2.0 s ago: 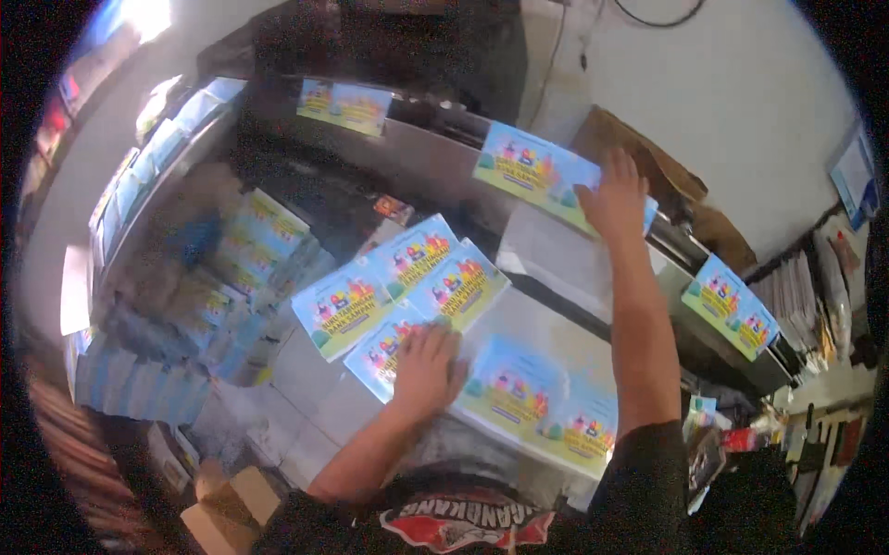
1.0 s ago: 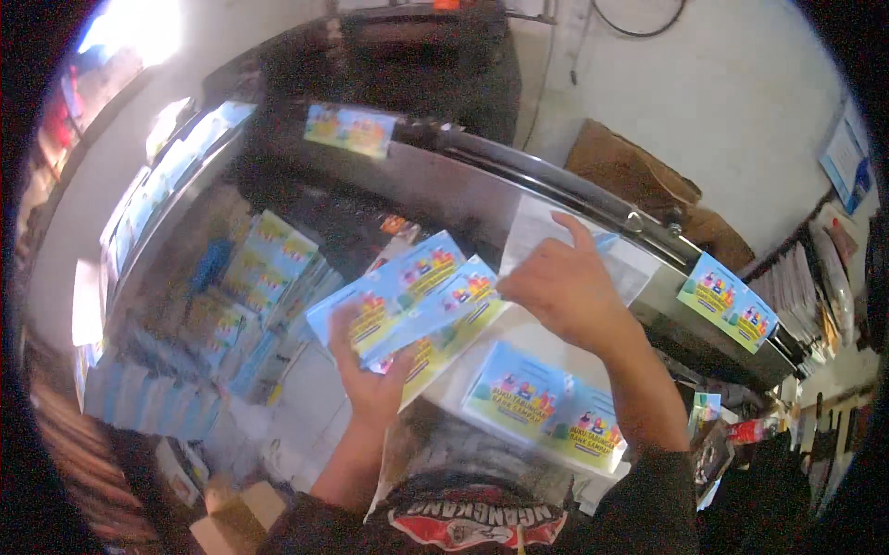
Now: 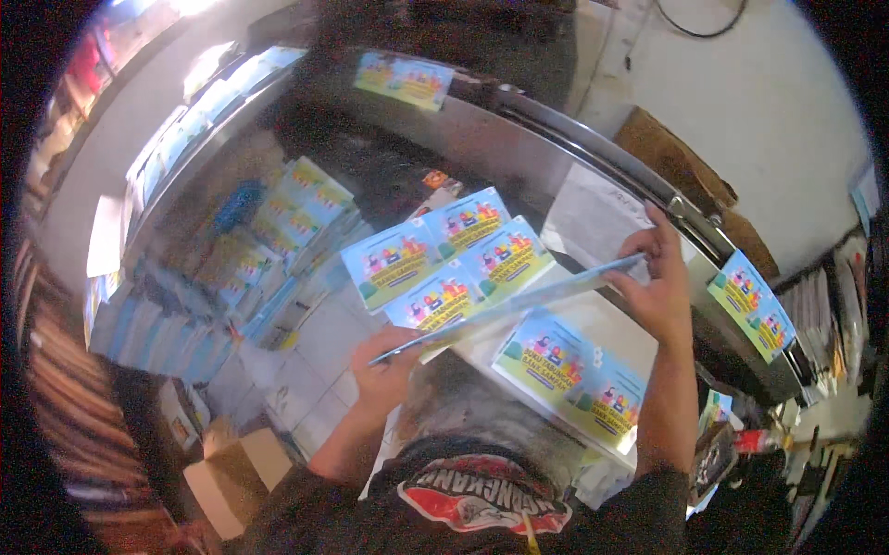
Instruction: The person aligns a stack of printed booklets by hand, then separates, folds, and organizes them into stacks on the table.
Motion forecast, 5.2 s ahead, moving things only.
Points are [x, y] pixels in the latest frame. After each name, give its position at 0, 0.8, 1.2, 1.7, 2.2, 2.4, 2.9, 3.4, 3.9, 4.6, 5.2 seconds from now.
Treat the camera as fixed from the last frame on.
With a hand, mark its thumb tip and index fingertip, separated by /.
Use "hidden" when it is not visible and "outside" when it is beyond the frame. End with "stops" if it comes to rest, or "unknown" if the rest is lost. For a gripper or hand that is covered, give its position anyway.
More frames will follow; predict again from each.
stack of blue and yellow booklets: [576, 377] [576, 377] [576, 377] [576, 375] [566, 390] [564, 390] [578, 380] [582, 376] [583, 378] [588, 372] [585, 371]
blue and yellow booklet: [511, 308] [566, 387] hidden hidden hidden hidden hidden hidden hidden hidden hidden
left hand: [418, 345]/[413, 339] [413, 316]/[397, 280] [551, 422]/[575, 397] [516, 343]/[511, 312] [531, 355]/[530, 326] [520, 355]/[516, 319] [507, 354]/[498, 299] [528, 365]/[509, 298] [528, 365]/[518, 306] [499, 344]/[495, 311] [507, 349]/[503, 318]
right hand: [607, 277]/[641, 204] [571, 440]/[596, 402] [578, 446]/[597, 402] [602, 428]/[642, 395] [614, 425]/[660, 401] [615, 422]/[660, 399] [636, 417]/[663, 399] [635, 414]/[677, 390] [635, 420]/[678, 392] [632, 423]/[662, 400] [632, 420]/[661, 399]

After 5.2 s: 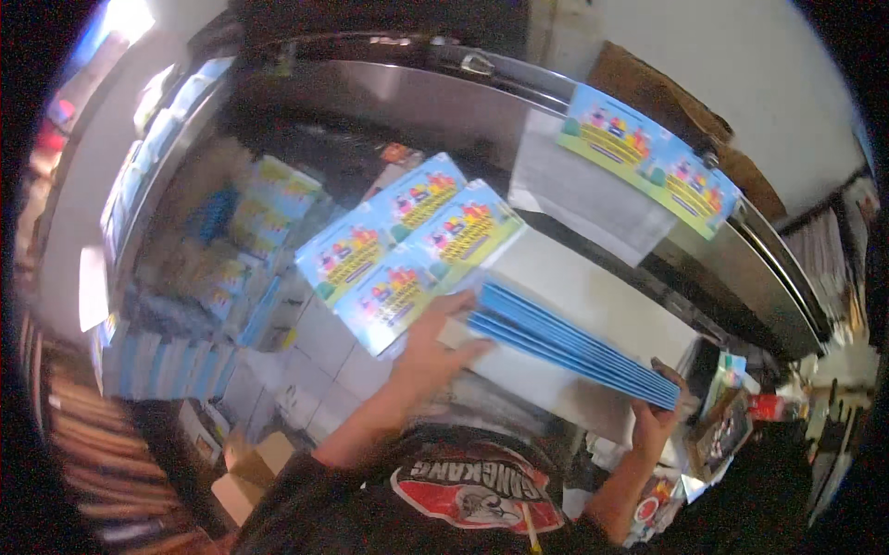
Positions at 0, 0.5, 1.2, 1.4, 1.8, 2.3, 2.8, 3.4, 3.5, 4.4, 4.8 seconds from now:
stack of blue and yellow booklets: [574, 347] [577, 339] [575, 347] [574, 348] [572, 350] [559, 359] [564, 365] [561, 361] [564, 359] stops
blue and yellow booklet: hidden hidden [527, 341] [488, 335] [394, 277] [409, 268] [417, 284] [417, 284] [417, 284] hidden hidden
blue and yellow booklet: [649, 160] [649, 160] [649, 160] [649, 160] [649, 160] [649, 160] [623, 150] [506, 168] [459, 224] [419, 281] [419, 286]
left hand: [478, 335]/[467, 301] [496, 325]/[477, 283] [435, 322]/[438, 306] [398, 320]/[401, 307] [293, 283]/[288, 277] [371, 242]/[345, 212] [601, 112]/[594, 96] [388, 151]/[389, 127] [377, 220]/[377, 187] [386, 291]/[373, 264] [416, 308]/[400, 279]
right hand: [632, 398]/[664, 371] [636, 394]/[667, 365] [638, 393]/[664, 372] [639, 395]/[664, 372] [652, 393]/[663, 378] [635, 381]/[654, 363] [631, 385]/[652, 367] [635, 379]/[655, 362] [639, 380]/[661, 364] [565, 417]/[590, 375] [600, 401]/[595, 374]

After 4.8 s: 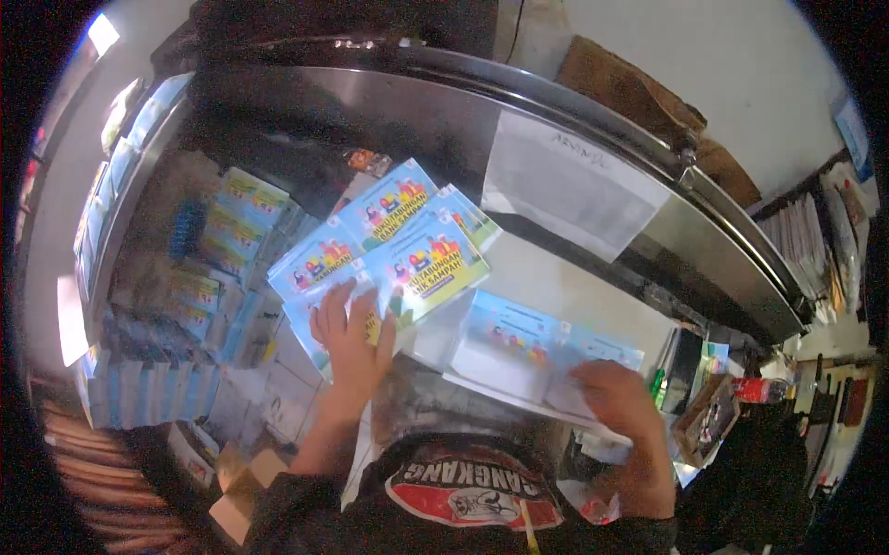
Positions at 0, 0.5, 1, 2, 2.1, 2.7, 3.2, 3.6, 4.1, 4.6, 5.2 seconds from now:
blue and yellow booklet: [545, 358] [559, 53] [498, 99] [455, 86] [455, 86] [455, 86] [455, 86] [455, 86] [455, 86] [455, 86] hidden
blue and yellow booklet: hidden hidden hidden [549, 366] [551, 363] [599, 281] [560, 117] stops
blue and yellow booklet: hidden hidden hidden hidden hidden hidden hidden [540, 349] [536, 353] [693, 71] [552, 117]
left hand: [388, 320]/[369, 292] [422, 382]/[420, 360] [391, 393]/[384, 377] [417, 354]/[417, 338] [420, 354]/[419, 338] [438, 405]/[441, 393] [454, 407]/[456, 388] [469, 405]/[470, 388] [461, 404]/[465, 389] [457, 408]/[459, 390] [465, 404]/[467, 383]
right hand: [582, 397]/[575, 371] [573, 86]/[573, 70] [506, 85]/[529, 69] [535, 407]/[555, 359] [544, 398]/[567, 356] [713, 303]/[712, 294] [596, 163]/[582, 136] [567, 411]/[583, 360] [575, 399]/[581, 360] [759, 185]/[764, 143] [574, 355]/[582, 308]

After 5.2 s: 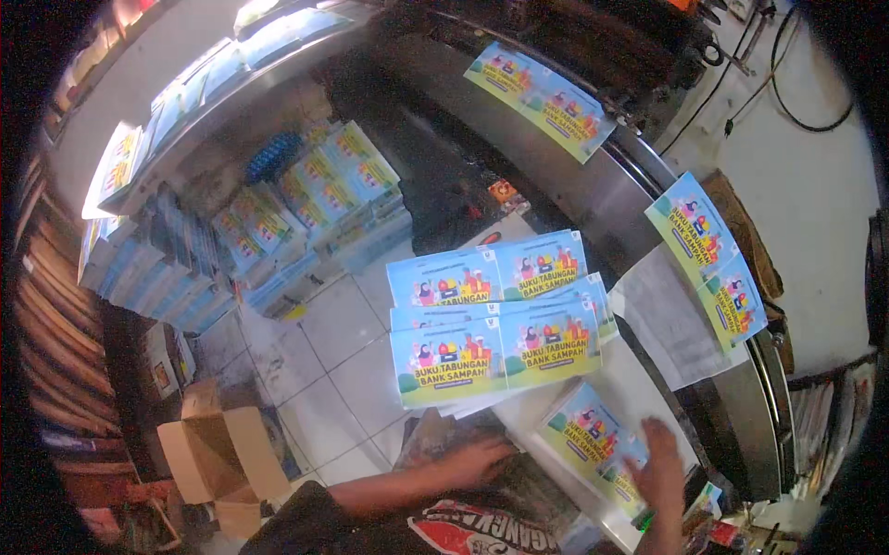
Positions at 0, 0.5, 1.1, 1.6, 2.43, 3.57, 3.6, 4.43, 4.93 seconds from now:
blue and yellow booklet: hidden [599, 452] [702, 251] [471, 50] [471, 50] [471, 50] [471, 50] hidden hidden
blue and yellow booklet: hidden hidden hidden [603, 450] [699, 249] [646, 180] stops
blue and yellow booklet: hidden hidden hidden hidden hidden [841, 281] [847, 260] [543, 97] [543, 97]
blue and yellow booklet: hidden hidden hidden hidden hidden hidden hidden [595, 439] [827, 393]
right hand: [624, 462]/[648, 426] [627, 484]/[644, 460] [712, 303]/[713, 278] [591, 499]/[631, 454] [713, 306]/[712, 276] [810, 389]/[823, 362] [829, 365]/[843, 333] [598, 495]/[627, 454] [811, 462]/[826, 442]

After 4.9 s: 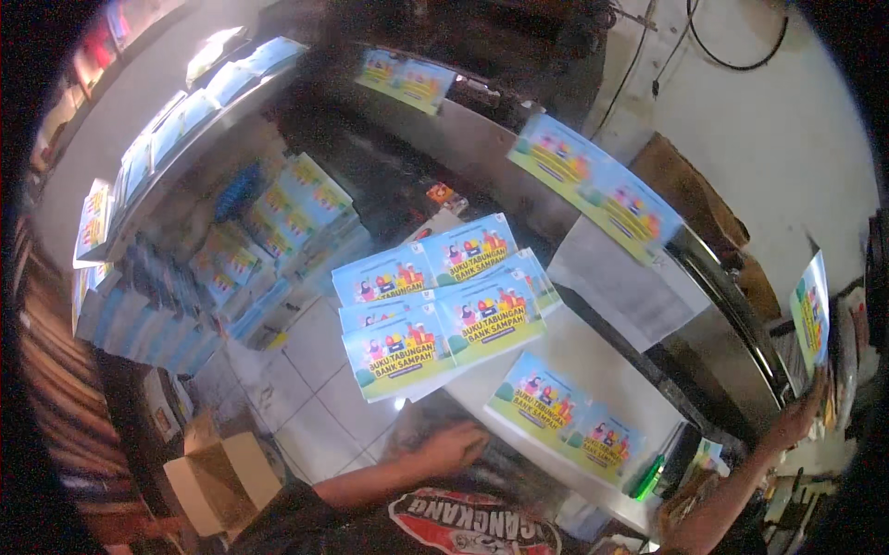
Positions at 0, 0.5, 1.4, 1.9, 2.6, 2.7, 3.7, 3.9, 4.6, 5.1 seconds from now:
blue and yellow booklet: [811, 322] [764, 278] [653, 207] [641, 217] stops
blue and yellow booklet: hidden hidden hidden hidden [570, 439] [572, 439] [756, 360] [660, 242] stops
left hand: [478, 451]/[485, 437] [476, 449]/[484, 429] [474, 448]/[480, 433] [476, 449]/[481, 434] [475, 445]/[478, 436] [476, 446]/[478, 437] [476, 445]/[478, 434] [479, 447]/[484, 437] [475, 448]/[486, 433] [441, 203]/[454, 199]

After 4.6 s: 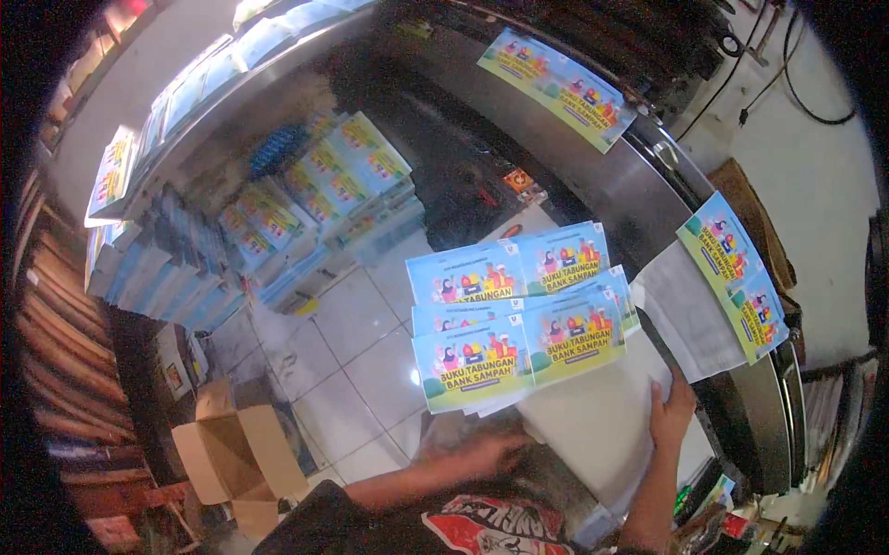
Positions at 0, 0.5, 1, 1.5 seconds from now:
blue and yellow booklet: [557, 89] [557, 89] [541, 95] [623, 174]
left hand: [518, 456]/[531, 442] [559, 208]/[563, 202] [516, 82]/[516, 87] [606, 236]/[625, 201]
right hand: [655, 387]/[677, 367] [656, 386]/[679, 369] [649, 390]/[669, 379] [647, 381]/[660, 373]

